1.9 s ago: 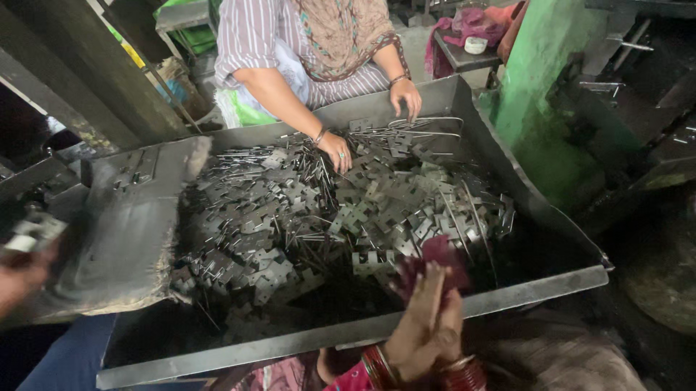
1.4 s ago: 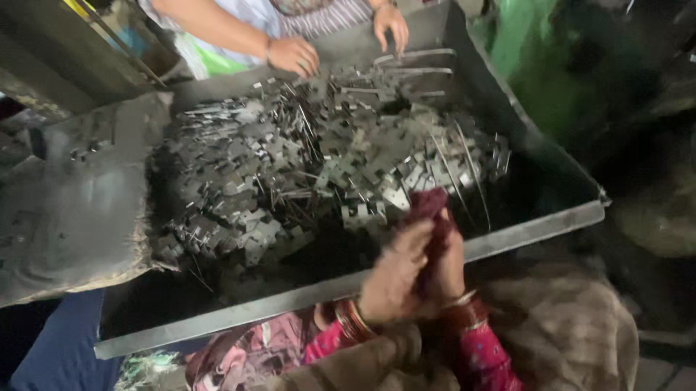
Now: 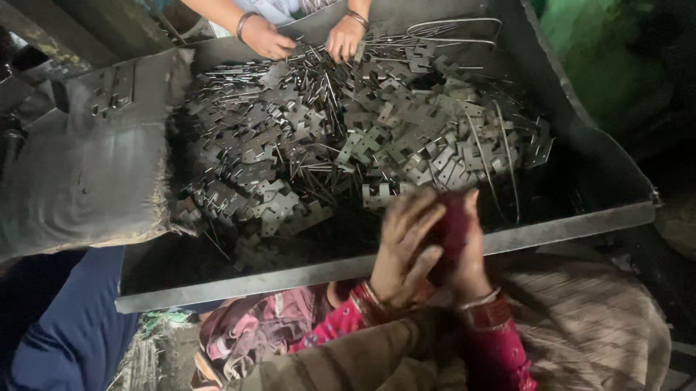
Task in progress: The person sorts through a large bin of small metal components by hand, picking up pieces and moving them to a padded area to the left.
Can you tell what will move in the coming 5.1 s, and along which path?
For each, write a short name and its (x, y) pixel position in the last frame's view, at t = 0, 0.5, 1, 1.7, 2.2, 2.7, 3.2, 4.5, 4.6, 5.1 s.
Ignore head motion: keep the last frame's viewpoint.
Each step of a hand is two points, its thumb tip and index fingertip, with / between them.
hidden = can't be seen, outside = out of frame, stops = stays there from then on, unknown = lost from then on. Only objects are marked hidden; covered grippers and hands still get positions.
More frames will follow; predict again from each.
maroon cloth rag: (449, 230) (374, 227) (380, 214) (409, 212) (391, 205) (364, 206) hidden hidden hidden hidden
notched steel hinge leaf: hidden hidden hidden hidden hidden hidden hidden (427, 113) (440, 147) (417, 174)
left hand: (435, 248)/(441, 214) (342, 189)/(367, 199) (363, 194)/(376, 191) (408, 237)/(409, 206) (412, 226)/(402, 193) (427, 240)/(419, 218) (373, 272)/(365, 261) (328, 217)/(327, 212) (328, 215)/(328, 211) (296, 191)/(300, 187)
right hand: (474, 195)/(425, 194) (469, 214)/(410, 238) (474, 210)/(393, 205) (438, 218)/(395, 199) (412, 195)/(374, 188) (422, 181)/(386, 181) (546, 176)/(502, 173) (444, 143)/(444, 128) (441, 143)/(432, 135) (355, 211)/(362, 202)

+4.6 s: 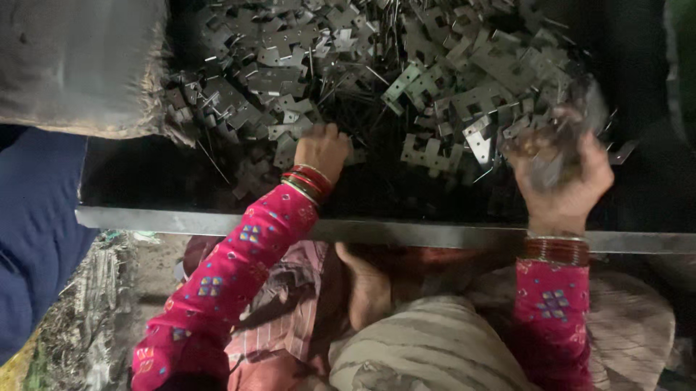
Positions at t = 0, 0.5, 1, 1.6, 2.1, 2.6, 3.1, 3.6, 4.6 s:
notched steel hinge leaf: hidden (323, 106) (350, 122) (177, 90) (18, 60) (18, 60) hidden hidden hidden
notched steel hinge leaf: (565, 133) (486, 144) (440, 151) (259, 110) (43, 61) (43, 61) hidden hidden hidden
notched steel hinge leaf: hidden hidden hidden hidden hidden (300, 115) (334, 122) (244, 59) (29, 66)
notched steel hinge leaf: hidden hidden hidden hidden (462, 105) (362, 164) (465, 156) (349, 129) (54, 60)
left hand: (336, 151)/(337, 146) (310, 115)/(313, 110) (342, 132)/(348, 119) (43, 71)/outside (305, 136)/(282, 118) (308, 130)/(280, 101) (327, 116)/(336, 110) (240, 126)/(229, 100) (299, 129)/(301, 118)
right hand: (569, 126)/(552, 107) (371, 155)/(382, 147) (448, 122)/(436, 121) (419, 164)/(422, 151) (427, 140)/(432, 123) (376, 170)/(379, 162) (472, 122)/(450, 127) (427, 145)/(444, 139) (403, 158)/(402, 153)

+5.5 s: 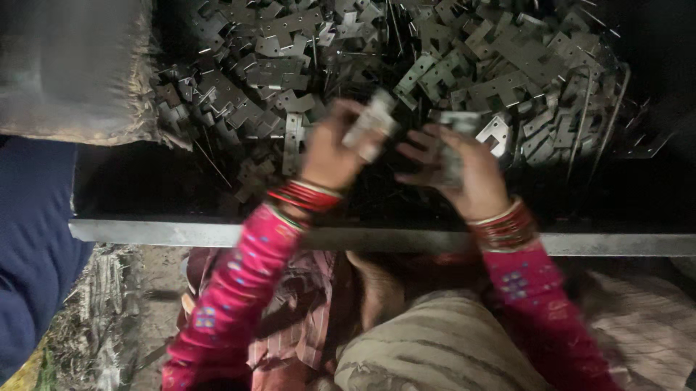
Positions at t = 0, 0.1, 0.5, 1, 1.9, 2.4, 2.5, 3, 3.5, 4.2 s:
notched steel hinge leaf: (370, 124) (341, 118) (212, 92) (13, 52) (13, 52) (13, 52) (13, 52) (13, 52) hidden hidden
notched steel hinge leaf: (457, 144) (425, 137) (279, 105) (35, 51) (35, 51) (35, 51) (35, 51) (35, 51) hidden hidden
notched steel hinge leaf: hidden hidden hidden hidden (293, 116) (311, 100) (369, 136) (144, 62) (91, 46) (15, 24)
notched steel hinge leaf: hidden hidden hidden hidden (362, 168) (476, 153) (445, 150) hidden hidden (42, 25)
left hand: (375, 134)/(360, 112) (405, 160)/(387, 125) (119, 68)/(91, 38) (228, 73)/(199, 53) (308, 125)/(300, 116) (310, 88)/(318, 85) (376, 146)/(370, 122) (157, 95)/(131, 72) (51, 33)/(36, 34) (294, 107)/(280, 85)
right hand: (452, 131)/(430, 129) (430, 128)/(409, 123) (462, 119)/(479, 103) (497, 94)/(507, 88) (375, 183)/(380, 170) (487, 119)/(469, 117) (438, 135)/(419, 134) (448, 162)/(470, 145) (466, 171)/(480, 148) (505, 153)/(508, 143)

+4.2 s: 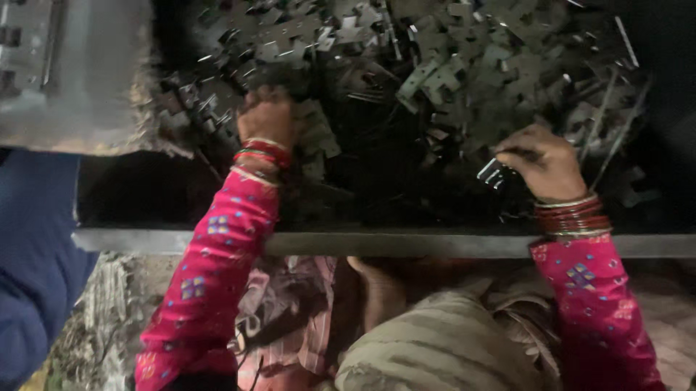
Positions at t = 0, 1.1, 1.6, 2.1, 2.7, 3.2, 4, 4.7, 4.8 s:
notched steel hinge leaf: hidden (306, 94) (298, 99) (290, 105) (279, 94) (203, 70) outside (43, 63) (43, 63)
notched steel hinge leaf: (496, 171) (515, 132) (606, 75) (498, 112) (426, 136) (304, 96) outside outside outside
notched steel hinge leaf: hidden hidden hidden hidden hidden hidden hidden (601, 70) (620, 111)
left hand: (291, 118)/(277, 97) (297, 103)/(289, 72) (286, 104)/(287, 86) (273, 107)/(275, 92) (279, 113)/(280, 104) (392, 165)/(388, 135) (5, 49)/outside (300, 135)/(298, 131) (303, 132)/(303, 135)
right hand: (501, 157)/(503, 147) (534, 127)/(542, 123) (657, 53)/(652, 58) (414, 160)/(411, 153) (409, 159)/(414, 161) (408, 135)/(389, 139) (455, 174)/(462, 145) (605, 113)/(604, 98) (623, 117)/(613, 93)

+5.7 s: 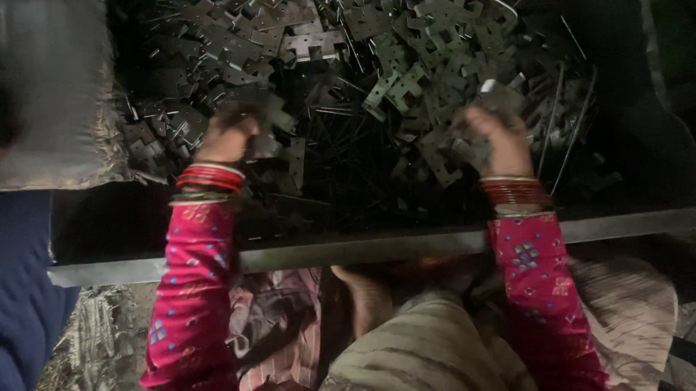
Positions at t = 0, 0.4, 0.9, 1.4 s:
notched steel hinge leaf: (263, 122) (365, 167) (311, 154) hidden
notched steel hinge leaf: (489, 119) (375, 163) (319, 148) hidden
left hand: (261, 123)/(256, 101) (370, 179)/(359, 142) (304, 174)/(303, 146) (44, 89)/(32, 79)
right hand: (471, 115)/(466, 110) (388, 149)/(372, 145) (411, 174)/(402, 164) (480, 121)/(484, 117)

